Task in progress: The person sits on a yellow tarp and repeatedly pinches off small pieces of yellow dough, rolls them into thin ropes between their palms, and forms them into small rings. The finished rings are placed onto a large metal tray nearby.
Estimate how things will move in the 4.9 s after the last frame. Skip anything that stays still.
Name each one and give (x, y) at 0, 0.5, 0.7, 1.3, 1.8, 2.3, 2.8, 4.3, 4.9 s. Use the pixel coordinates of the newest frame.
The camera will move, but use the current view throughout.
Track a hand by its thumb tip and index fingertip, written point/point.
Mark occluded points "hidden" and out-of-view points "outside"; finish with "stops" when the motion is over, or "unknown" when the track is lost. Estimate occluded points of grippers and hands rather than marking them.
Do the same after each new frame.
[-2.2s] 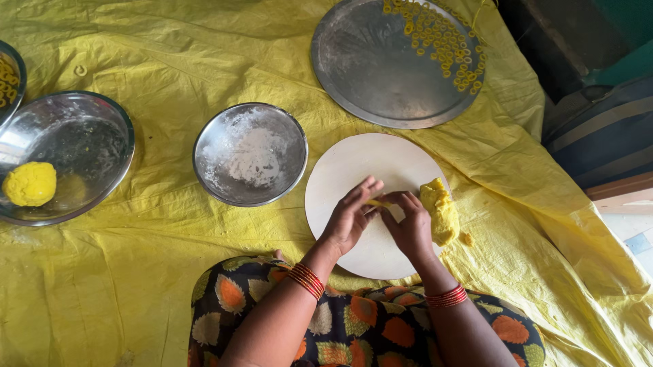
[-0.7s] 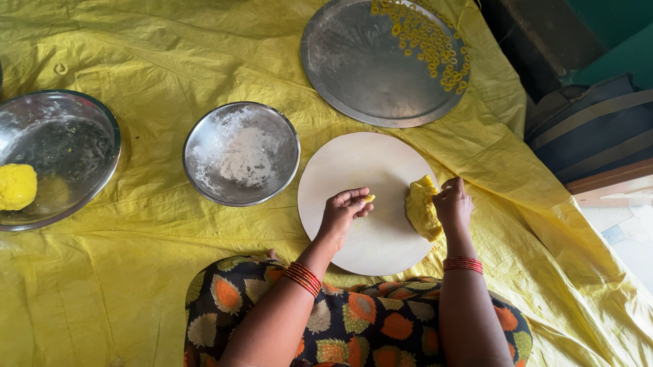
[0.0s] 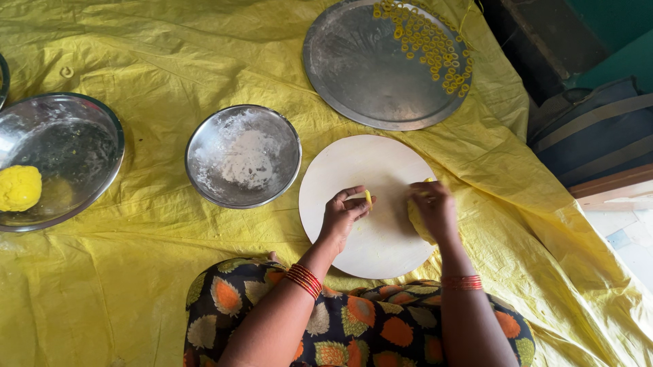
small yellow dough piece: (368, 198) (383, 193) (351, 205) (379, 202) (330, 208) (349, 208) (351, 206) (349, 198) (344, 194)
left hand: (368, 203)/(364, 191) (369, 196)/(365, 182) (327, 183)/(354, 172) (343, 203)/(380, 182) (283, 176)/(331, 151) (317, 188)/(347, 168) (325, 190)/(365, 174) (302, 183)/(355, 161) (298, 183)/(348, 161)
right hand: (410, 196)/(410, 188) (388, 198)/(386, 193) (355, 221)/(354, 207) (384, 221)/(393, 172) (364, 247)/(358, 201) (345, 246)/(361, 191) (350, 236)/(362, 182) (347, 244)/(369, 186) (344, 250)/(364, 186)

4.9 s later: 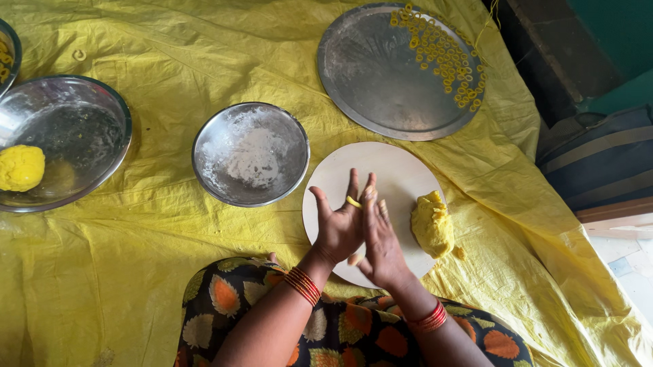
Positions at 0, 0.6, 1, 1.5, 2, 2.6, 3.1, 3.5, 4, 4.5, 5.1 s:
small yellow dough piece: (353, 202) (338, 214) (333, 212) (333, 213) (344, 210) (351, 213) (356, 211) (354, 222) (354, 227) (348, 215) (346, 217)
left hand: (308, 188)/(359, 170) (293, 188)/(336, 162) (283, 182)/(330, 150) (284, 186)/(330, 155) (289, 180)/(336, 152) (299, 177)/(349, 154) (299, 182)/(344, 160) (296, 181)/(342, 159) (309, 182)/(358, 163) (299, 177)/(348, 156) (291, 180)/(339, 157)
right hand: (350, 260)/(374, 196) (344, 285)/(350, 219) (371, 268)/(389, 211) (342, 277)/(357, 211) (374, 251)/(378, 208) (363, 260)/(362, 211) (338, 264)/(339, 215) (377, 246)/(368, 208) (370, 226)/(363, 217) (361, 249)/(373, 206) (365, 260)/(355, 218)

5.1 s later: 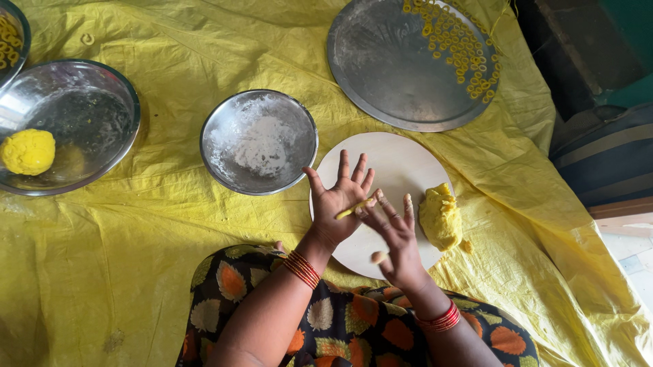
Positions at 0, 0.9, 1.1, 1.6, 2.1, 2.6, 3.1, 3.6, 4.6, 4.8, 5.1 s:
small yellow dough piece: (354, 209) (347, 218) (377, 212) (384, 208) (383, 210) (401, 192) (399, 201) (392, 202) (391, 210) (390, 212) (390, 218)
left hand: (299, 169)/(349, 147) (308, 175)/(356, 154) (308, 171)/(354, 150) (319, 166)/(351, 155) (364, 183)/(364, 179) (366, 194)/(382, 212) (381, 210)/(386, 199) (379, 200)/(380, 191) (386, 207)/(390, 205) (388, 212)/(392, 207) (389, 216)/(391, 213)
right hand: (373, 253)/(364, 210) (353, 255)/(354, 203) (392, 227)/(396, 186) (418, 196)/(419, 179) (387, 216)/(379, 215) (407, 194)/(406, 189) (416, 198)/(412, 191) (410, 199)/(405, 192) (396, 212)/(395, 203) (394, 214)/(394, 204) (392, 215)/(399, 207)

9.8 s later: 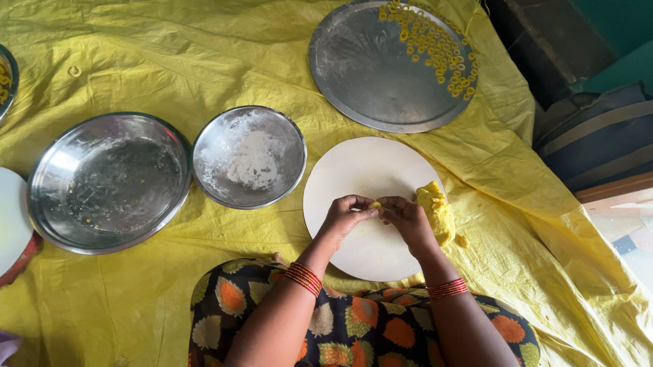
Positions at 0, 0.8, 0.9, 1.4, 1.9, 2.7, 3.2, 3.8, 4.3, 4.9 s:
small yellow dough piece: (374, 205) (424, 93) (423, 94) (418, 102) stops
small yellow dough piece: hidden hidden hidden hidden hidden (457, 204) (431, 196) hidden hidden hidden
left hand: (376, 212)/(373, 205) (367, 197)/(360, 187) (367, 197)/(360, 188) (370, 201)/(365, 190) (373, 208)/(368, 198) (374, 211)/(369, 202) (372, 203)/(369, 197) (314, 190)/(334, 169) (312, 188)/(337, 172) (297, 189)/(337, 171)
right hand: (381, 210)/(380, 202) (419, 115)/(416, 99) (428, 106)/(424, 95) (452, 202)/(450, 191) (429, 203)/(442, 190) (458, 198)/(459, 195) (428, 202)/(430, 188) (340, 250)/(346, 205) (345, 255)/(350, 206) (349, 257)/(343, 212)

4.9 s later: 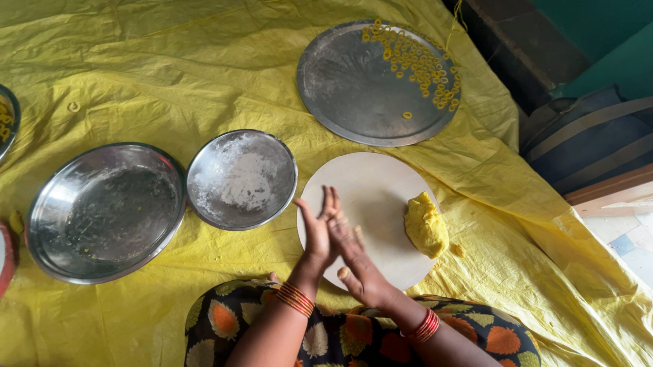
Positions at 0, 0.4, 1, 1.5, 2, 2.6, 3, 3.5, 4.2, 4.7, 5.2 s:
small yellow dough piece: hidden (324, 222) (315, 227) (341, 221) (338, 223) (335, 226) (338, 225) (335, 219) (332, 221) hidden hidden
left hand: (292, 204)/(330, 185) (271, 198)/(313, 165) (269, 198)/(303, 167) (307, 206)/(329, 177) (296, 201)/(324, 181) (282, 199)/(330, 176) (290, 197)/(338, 175) (297, 201)/(338, 177) (288, 200)/(328, 173) (301, 202)/(341, 178) (302, 202)/(339, 180)
right hand: (345, 269)/(338, 224) (354, 271)/(359, 213) (332, 293)/(328, 229) (337, 257)/(349, 206) (330, 265)/(337, 213) (362, 250)/(336, 218) (372, 247)/(351, 206) (332, 265)/(343, 211) (330, 284)/(340, 217) (329, 271)/(338, 217) (328, 277)/(332, 217)

